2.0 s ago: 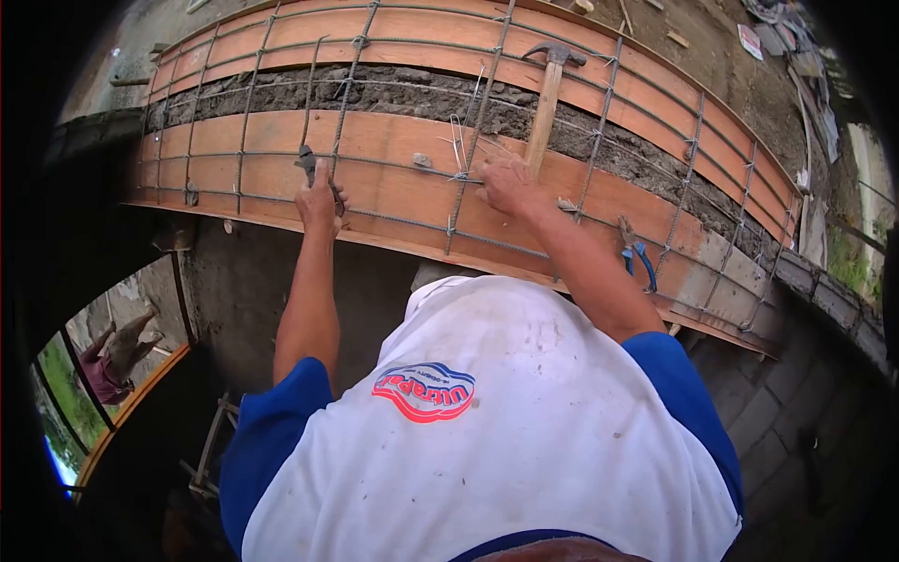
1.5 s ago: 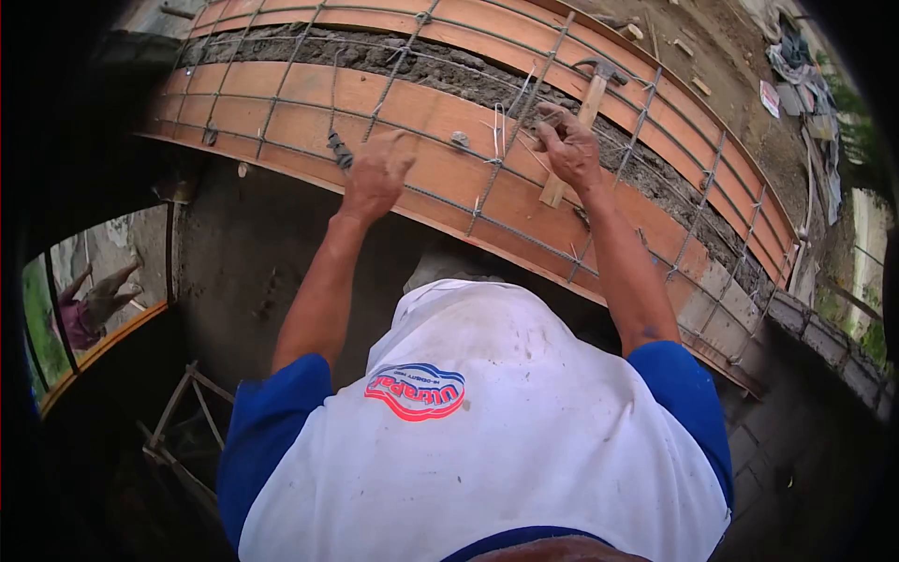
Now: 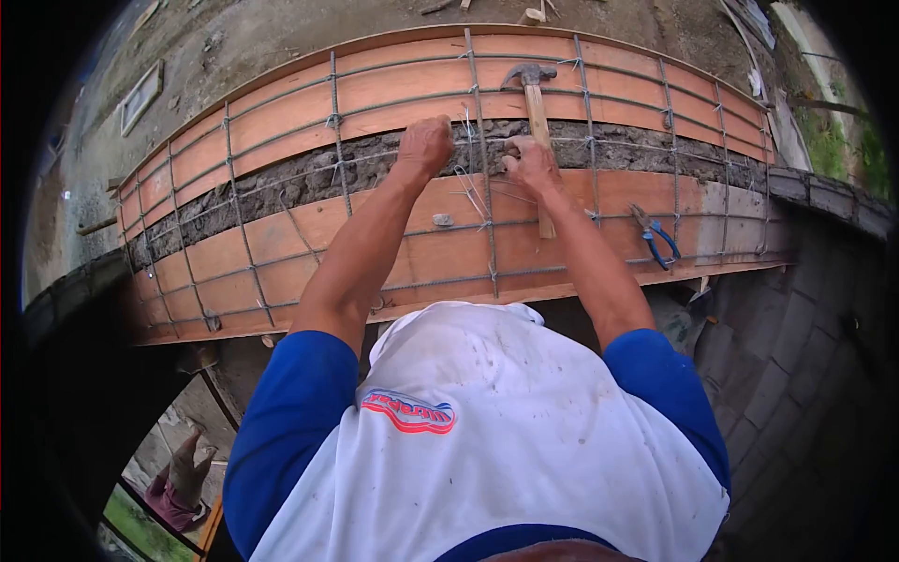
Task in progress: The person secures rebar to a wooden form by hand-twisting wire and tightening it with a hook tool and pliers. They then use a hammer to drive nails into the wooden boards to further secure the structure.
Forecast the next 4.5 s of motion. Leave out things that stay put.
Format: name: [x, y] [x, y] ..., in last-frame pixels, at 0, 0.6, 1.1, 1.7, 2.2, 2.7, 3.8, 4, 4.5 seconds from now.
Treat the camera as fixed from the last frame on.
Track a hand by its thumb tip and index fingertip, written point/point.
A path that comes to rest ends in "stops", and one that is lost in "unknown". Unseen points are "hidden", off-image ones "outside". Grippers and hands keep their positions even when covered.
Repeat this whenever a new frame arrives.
wire-twisting hook tool with dark handle: [306, 243] [306, 243] [306, 243] [317, 271] [264, 234] [345, 122] [367, 218] [355, 200] [429, 219]
left hand: [447, 129]/[443, 133] [471, 126]/[462, 128] [492, 151]/[482, 152] [345, 277]/[339, 284] [299, 247]/[296, 236] [399, 134]/[396, 119] [399, 216]/[379, 233] [366, 227]/[363, 213] [465, 258]/[441, 253]
right hand: [507, 159]/[508, 145] [500, 154]/[502, 142] [481, 138]/[491, 130] [478, 147]/[478, 153] [480, 147]/[478, 154] [483, 146]/[482, 154] [474, 138]/[452, 156] [462, 140]/[449, 156] [460, 132]/[457, 134]

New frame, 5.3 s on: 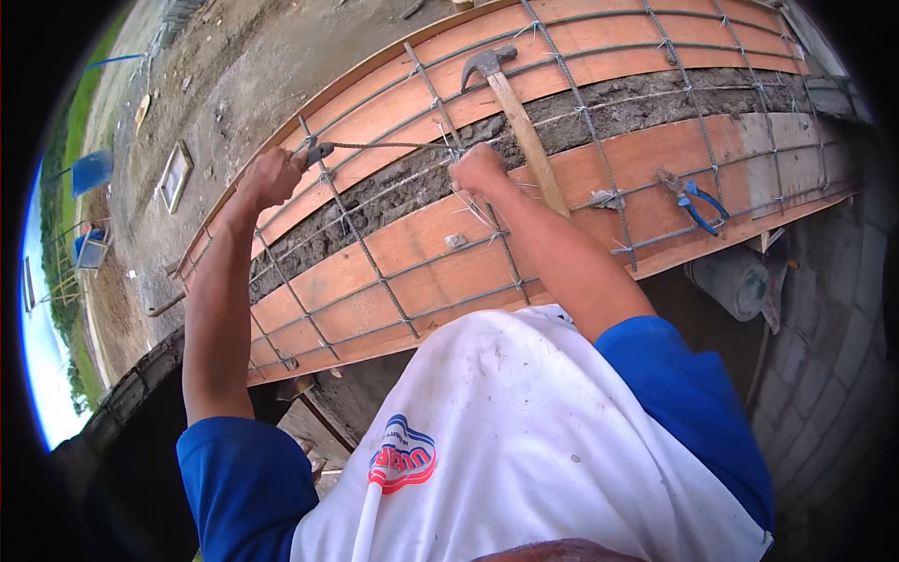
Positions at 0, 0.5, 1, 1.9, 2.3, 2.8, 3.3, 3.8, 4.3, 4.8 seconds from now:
wire-twisting hook tool with dark handle: [334, 146] [249, 253] [375, 281] [380, 276] [380, 276] [380, 276] [380, 276] [318, 328] [256, 367] [270, 371]
claw hammer with wooden handle: [524, 131] [524, 131] [524, 131] [403, 410] [465, 454] [469, 457] [490, 444] [486, 446] [381, 459] [337, 461]
bundle of tie wires: [475, 209] [475, 209] [475, 209] [483, 186] [507, 150] [530, 152] [419, 185] [320, 243] [266, 324] [235, 317]
left hand: [299, 161]/[289, 178] [262, 279]/[282, 271] [392, 298]/[398, 308] [409, 419]/[403, 420] [472, 456]/[472, 458] [469, 452]/[468, 453] [485, 449]/[483, 450] [469, 461]/[469, 462] [360, 467]/[362, 469] [309, 465]/[313, 467]
right hand: [455, 167]/[462, 171] [483, 231]/[500, 228] [596, 255]/[605, 256] [470, 218]/[477, 201] [477, 195]/[487, 187] [522, 186]/[511, 173] [386, 238]/[398, 236] [299, 321]/[311, 316] [259, 370]/[262, 363] [224, 355]/[220, 344]

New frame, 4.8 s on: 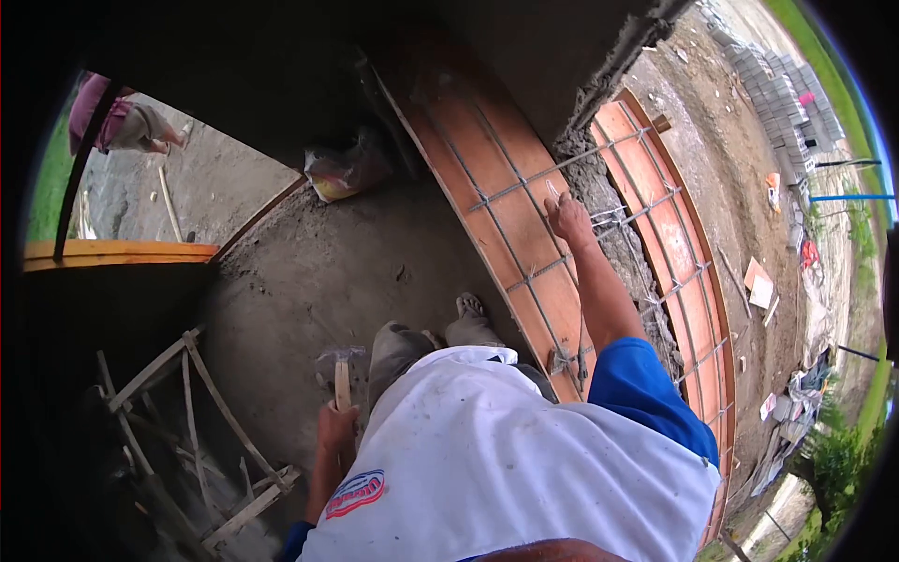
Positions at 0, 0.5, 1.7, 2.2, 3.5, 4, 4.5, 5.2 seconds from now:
claw hammer with wooden handle: [343, 407] [311, 285] [274, 177] [283, 169] [295, 121] [332, 110] [341, 90] [336, 86]
left hand: [358, 407]/[350, 410] [305, 267]/[303, 271] [275, 165]/[267, 166] [283, 159]/[275, 158] [295, 110]/[290, 102] [339, 95]/[341, 82] [349, 87]/[345, 76] [344, 81]/[342, 68]
right hand: [546, 200]/[564, 196] [424, 80]/[430, 81] [416, 67]/[420, 65] [417, 67]/[420, 62] [416, 69]/[419, 57] [411, 57]/[418, 58] [412, 55]/[422, 56] [413, 50]/[419, 44]

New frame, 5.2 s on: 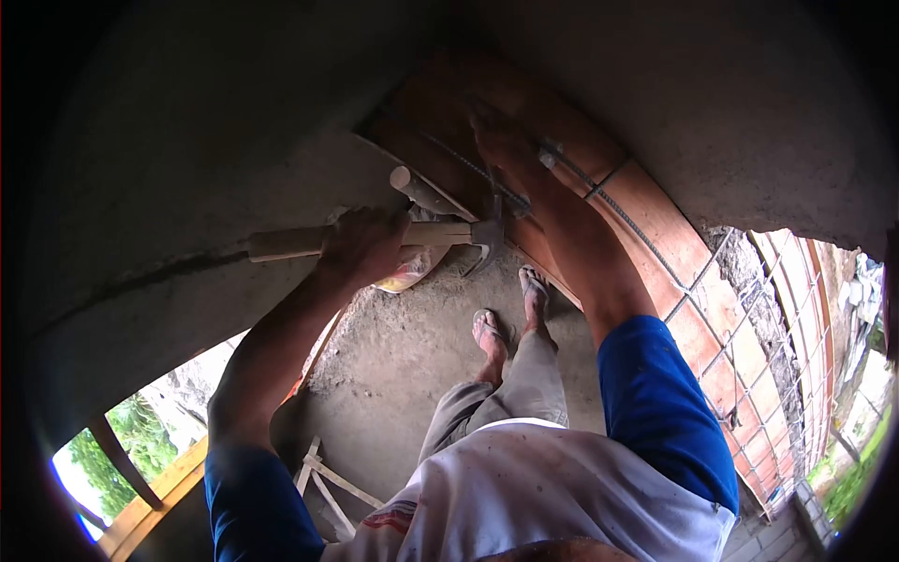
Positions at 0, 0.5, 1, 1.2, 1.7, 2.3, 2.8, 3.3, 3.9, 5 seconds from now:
claw hammer with wooden handle: [386, 236] [406, 293] [424, 371] [421, 367] [394, 227] [411, 397] [500, 356] [639, 304] [656, 319] [634, 316]
single tie wire: hidden hidden hidden hidden hidden hidden hidden [732, 316] [753, 303] [484, 306]
left hand: [416, 252]/[394, 226] [426, 307]/[401, 278] [433, 377]/[418, 371] [427, 375]/[413, 368] [418, 243]/[403, 218] [427, 408]/[404, 395] [492, 403]/[492, 368] [652, 347]/[647, 325] [671, 370]/[672, 339] [464, 317]/[463, 313]
right hand: [472, 126]/[471, 108] [467, 122]/[471, 109] [467, 118]/[472, 107] [470, 126]/[474, 113] [467, 120]/[474, 109] [470, 124]/[463, 103] [655, 376]/[657, 372] [726, 334]/[728, 322] [753, 303]/[758, 309] [514, 283]/[504, 313]

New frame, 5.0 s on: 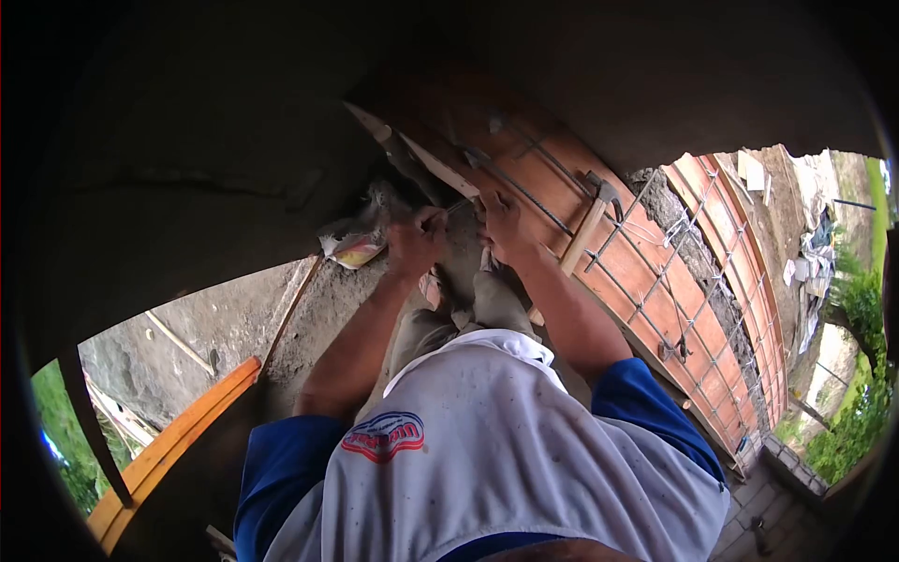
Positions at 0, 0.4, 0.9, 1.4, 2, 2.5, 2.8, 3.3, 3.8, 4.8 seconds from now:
single tie wire: [457, 207] [424, 118] [445, 117] [439, 112] [433, 115] [433, 118] [432, 113] [434, 110] [440, 110] [460, 123]
left hand: [441, 215]/[441, 215] [398, 133]/[391, 125] [438, 117]/[435, 114] [428, 117]/[424, 119] [422, 114]/[418, 117] [424, 123]/[420, 122] [425, 114]/[423, 113] [428, 114]/[425, 113] [437, 131]/[433, 127] [450, 215]/[450, 209]
right hand: [479, 189]/[472, 212] [447, 121]/[452, 128] [447, 134]/[448, 123] [454, 133]/[441, 107] [460, 144]/[436, 113] [452, 140]/[430, 110] [451, 141]/[430, 113] [456, 144]/[437, 121] [449, 122]/[445, 119] [673, 303]/[678, 305]

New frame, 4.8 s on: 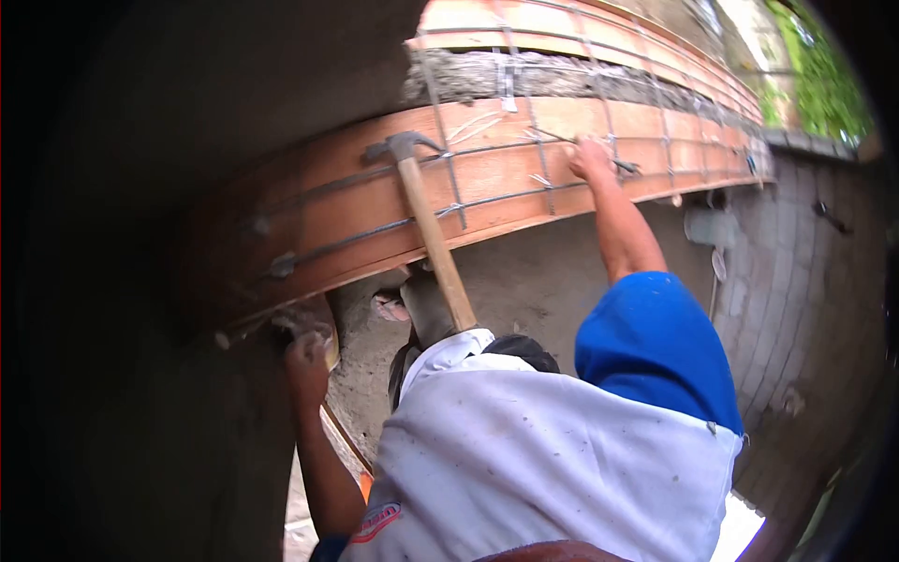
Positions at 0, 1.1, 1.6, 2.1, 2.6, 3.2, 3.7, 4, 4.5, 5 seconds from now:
wire-twisting hook tool with dark handle: [593, 152] [221, 443] [203, 406] [220, 390] [175, 377] [177, 368] [171, 368] [168, 364] [162, 368] [220, 398]
left hand: [317, 343]/[313, 334] [237, 467]/[225, 455] [209, 420]/[196, 413] [225, 409]/[213, 403] [173, 393]/[163, 364] [179, 409]/[171, 381] [171, 398]/[162, 369] [163, 395]/[153, 367] [163, 393]/[155, 374] [230, 419]/[244, 426]
right hand: [574, 150]/[582, 144] [245, 288]/[248, 275] [253, 291]/[249, 280] [247, 288]/[247, 279] [252, 293]/[245, 280] [255, 293]/[244, 277] [251, 295]/[244, 278] [246, 299]/[240, 280] [240, 303]/[242, 280] [239, 299]/[249, 281]

